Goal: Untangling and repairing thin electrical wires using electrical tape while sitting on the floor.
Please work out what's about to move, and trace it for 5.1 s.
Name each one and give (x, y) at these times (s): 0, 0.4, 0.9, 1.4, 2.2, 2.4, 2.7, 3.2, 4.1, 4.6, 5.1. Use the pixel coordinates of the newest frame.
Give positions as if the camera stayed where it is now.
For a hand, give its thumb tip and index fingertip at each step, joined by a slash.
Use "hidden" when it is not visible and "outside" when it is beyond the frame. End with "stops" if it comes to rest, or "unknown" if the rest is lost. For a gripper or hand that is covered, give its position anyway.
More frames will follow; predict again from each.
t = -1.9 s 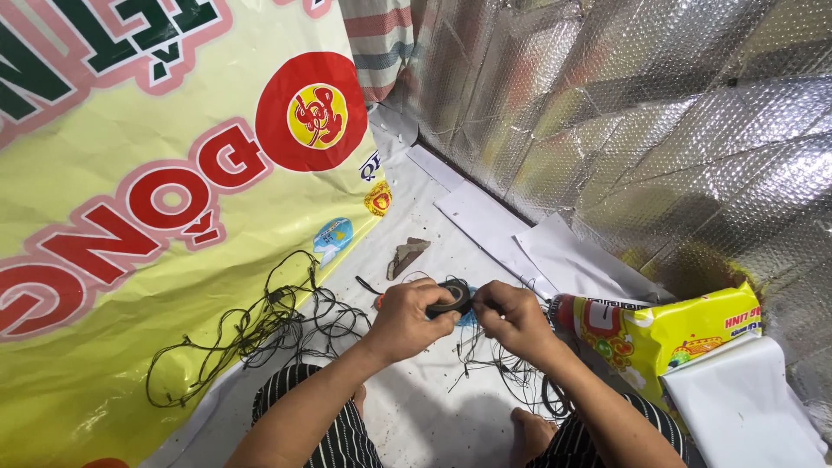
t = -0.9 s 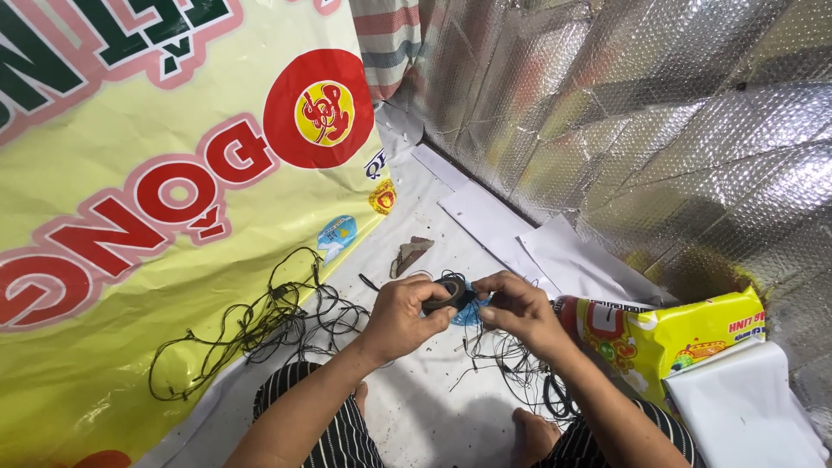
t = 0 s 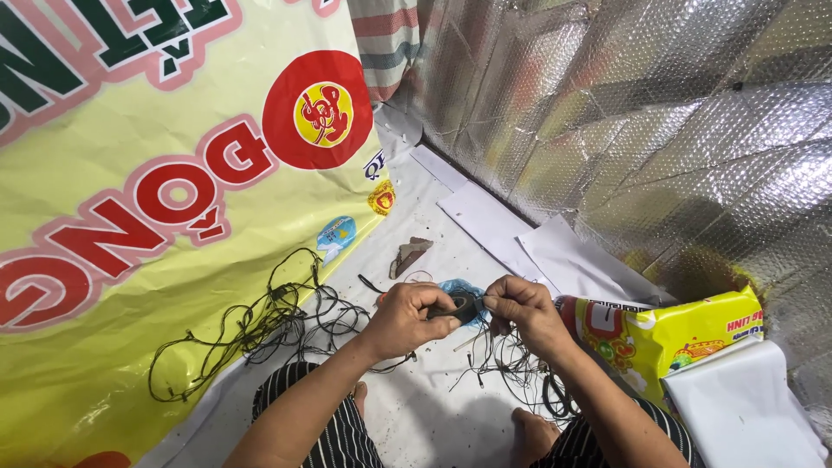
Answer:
black electrical tape roll: (459, 308) (474, 329) (478, 333) (461, 338) (448, 345) (447, 351) (451, 351) (451, 353) (453, 358) (458, 355) (452, 368)
bunch of thin black wires: (486, 328) (497, 331) (503, 341) (495, 339) (493, 339) (495, 340) (490, 346) (487, 346) (483, 354) stops
left hand: (452, 327)/(453, 319) (445, 305)/(453, 302) (466, 338)/(471, 303) (462, 329)/(474, 312) (453, 332)/(466, 320) (452, 338)/(468, 324) (453, 343)/(468, 328) (453, 343)/(464, 328) (459, 341)/(461, 341) (460, 339)/(471, 334) (457, 355)/(463, 341)
right hand: (489, 301)/(489, 306) (489, 300)/(493, 307) (484, 305)/(484, 310) (491, 312)/(495, 316) (498, 315)/(497, 321) (505, 308)/(493, 310) (480, 332)/(469, 317) (479, 338)/(479, 335) (474, 333)/(475, 337) (478, 324)/(478, 327) (485, 341)/(483, 351)

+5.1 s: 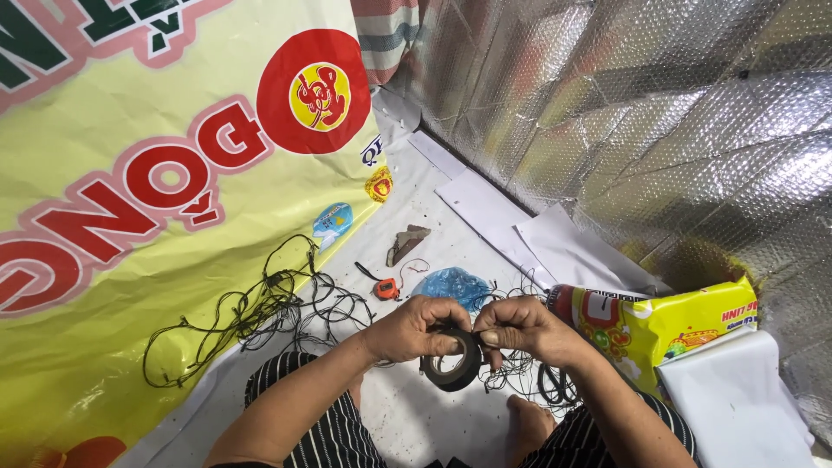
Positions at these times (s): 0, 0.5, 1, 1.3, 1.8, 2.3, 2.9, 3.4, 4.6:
black electrical tape roll: (451, 360) (452, 357) (455, 351) (459, 353) (455, 352) (442, 350) (442, 347) (441, 347) (434, 348)
bunch of thin black wires: (487, 350) (488, 350) (486, 347) (487, 350) (492, 347) (481, 350) (478, 351) (477, 349) (462, 371)
left hand: (457, 347)/(463, 333) (458, 347)/(461, 334) (458, 337)/(463, 332) (458, 332)/(467, 334) (461, 340)/(470, 328) (453, 338)/(464, 331) (449, 337)/(457, 328) (452, 336)/(459, 328) (439, 337)/(452, 342)
right hand: (486, 334)/(484, 343) (476, 337)/(479, 341) (477, 330)/(474, 328) (474, 321)/(474, 329) (482, 320)/(481, 326) (481, 335)/(483, 343) (475, 343)/(475, 342) (474, 342)/(477, 340) (467, 351)/(468, 345)

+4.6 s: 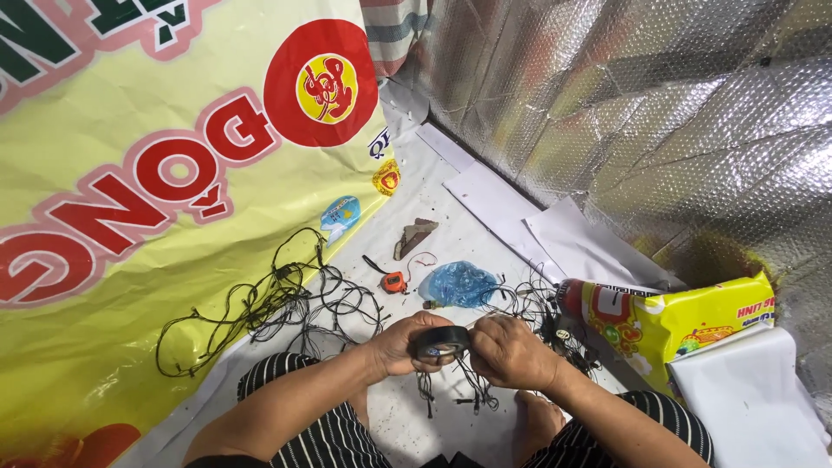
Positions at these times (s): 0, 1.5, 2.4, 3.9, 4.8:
black electrical tape roll: (439, 343) (452, 314) (453, 318) (443, 304) (437, 285)
bunch of thin black wires: (468, 367) (476, 332) (475, 331) (471, 325) (464, 315)
left hand: (445, 333)/(458, 338) (449, 315)/(452, 308) (461, 317)/(456, 313) (459, 318)/(446, 318) (458, 297)/(446, 295)
right hand: (473, 347)/(474, 341) (469, 313)/(482, 329) (472, 310)/(470, 312) (465, 318)/(465, 300) (467, 292)/(466, 295)

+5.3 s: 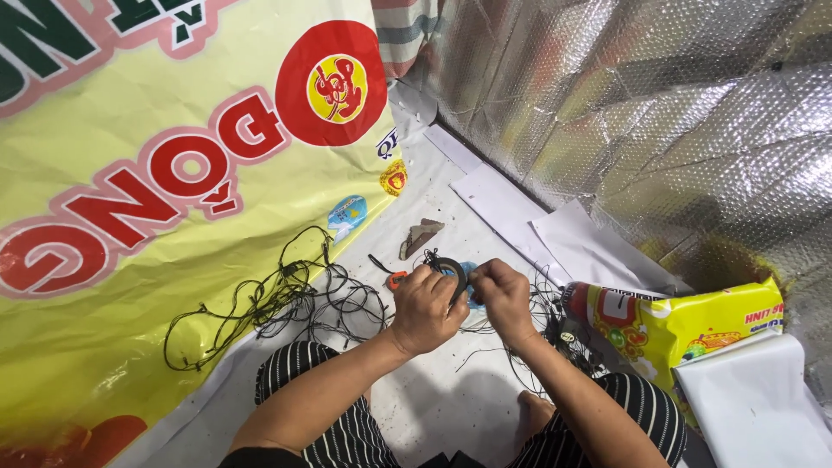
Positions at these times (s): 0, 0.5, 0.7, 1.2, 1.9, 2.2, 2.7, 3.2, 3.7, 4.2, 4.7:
black electrical tape roll: (446, 281) (440, 283) (442, 283) (454, 279) (479, 309) (467, 394) (480, 420) stops
bunch of thin black wires: (472, 316) (472, 326) (468, 334) (474, 310) (447, 269) (441, 270) (448, 274) (447, 249) (450, 257) (459, 242) (486, 217)
small piece of black tape: hidden hidden hidden (499, 251) hidden hidden hidden hidden (469, 223) (481, 202) (546, 167)
left hand: (465, 289)/(455, 288) (460, 293)/(444, 295) (461, 293)/(447, 295) (468, 295)/(461, 293) (427, 248)/(435, 246) (410, 256)/(422, 236) (427, 274)/(442, 239) (416, 247)/(428, 207) (440, 250)/(450, 208) (437, 231)/(449, 203) (426, 219)/(470, 238)
right hand: (473, 277)/(471, 285) (466, 294)/(469, 291) (466, 289)/(471, 288) (496, 258)/(496, 253) (489, 310)/(491, 258) (467, 390)/(443, 363) (477, 400)/(455, 384) (441, 362)/(424, 333) (462, 268)/(467, 217) (483, 239)/(482, 199) (535, 209)/(549, 159)

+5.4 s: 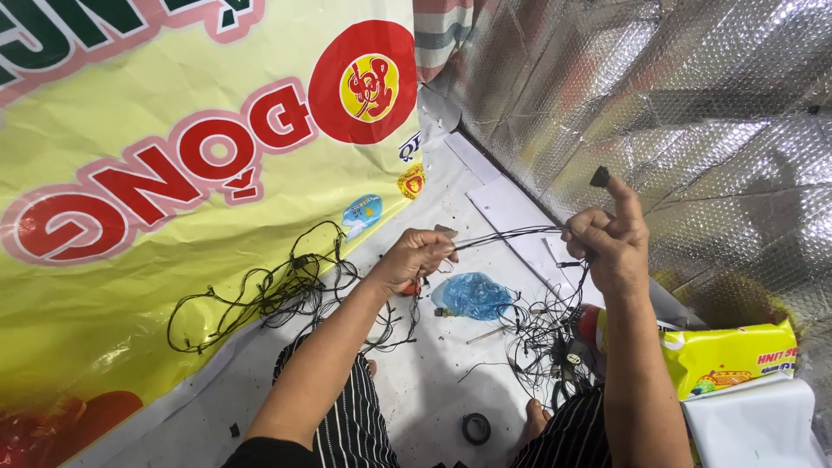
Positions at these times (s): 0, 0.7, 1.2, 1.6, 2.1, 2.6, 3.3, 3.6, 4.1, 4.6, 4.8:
bunch of thin black wires: (510, 234) (507, 251) (504, 256) (504, 264) (506, 263) (498, 262) (480, 252) (486, 256) (489, 257) (488, 262) (486, 265)
small piece of black tape: (599, 177) (559, 190) (551, 194) (551, 196) (545, 199) (537, 202) (489, 252) (479, 253) (479, 250) (476, 254) (476, 256)
left hand: (451, 247)/(454, 252) (469, 248)/(484, 265) (464, 253)/(474, 265) (476, 272)/(480, 276) (484, 271)/(488, 276) (474, 265)/(474, 274) (464, 254)/(470, 261) (468, 257)/(475, 262) (471, 260)/(473, 264) (476, 263)/(473, 277) (474, 267)/(467, 284)
right hand: (581, 223)/(607, 170) (545, 242)/(566, 183) (540, 251)/(554, 190) (540, 255)/(556, 188) (536, 255)/(551, 190) (528, 257)/(539, 195) (500, 284)/(485, 245) (492, 286)/(479, 250) (490, 282)/(478, 245) (489, 286)/(476, 250) (489, 286)/(474, 255)

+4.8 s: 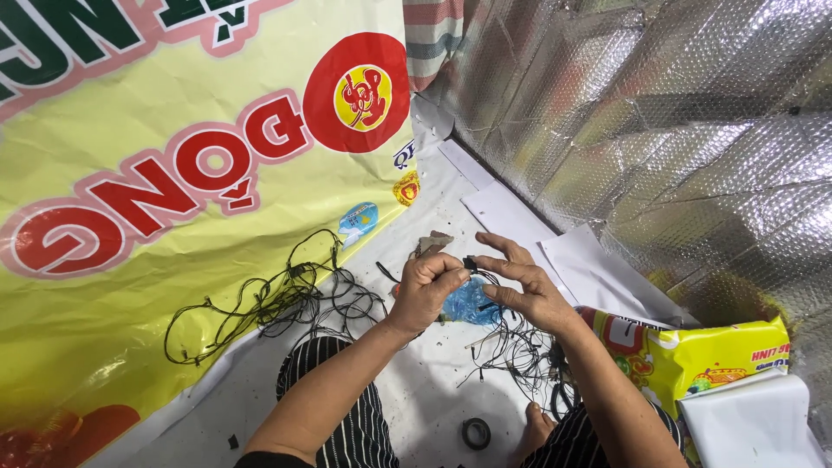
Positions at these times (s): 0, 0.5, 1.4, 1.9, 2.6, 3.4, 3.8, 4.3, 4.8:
bunch of thin black wires: (480, 270) (478, 274) (477, 277) (474, 278) (480, 281) (477, 284) (472, 296) stops
small piece of black tape: (469, 263) (474, 269) (477, 273) (481, 273) (481, 279) (478, 281) (472, 296) stops
left hand: (468, 273)/(462, 290) (472, 279)/(467, 293) (474, 281)/(469, 297) (473, 279)/(474, 269) (469, 279)/(478, 271) (467, 286)/(476, 276) (461, 298)/(473, 298) (467, 298)/(470, 299) (467, 300)/(472, 306)
right hand: (483, 291)/(468, 261) (485, 286)/(483, 246) (484, 281)/(481, 269) (489, 280)/(489, 277) (489, 283)/(486, 283) (487, 281)/(484, 282) (486, 286)/(479, 292) (486, 294)/(481, 298) (480, 296)/(474, 301)

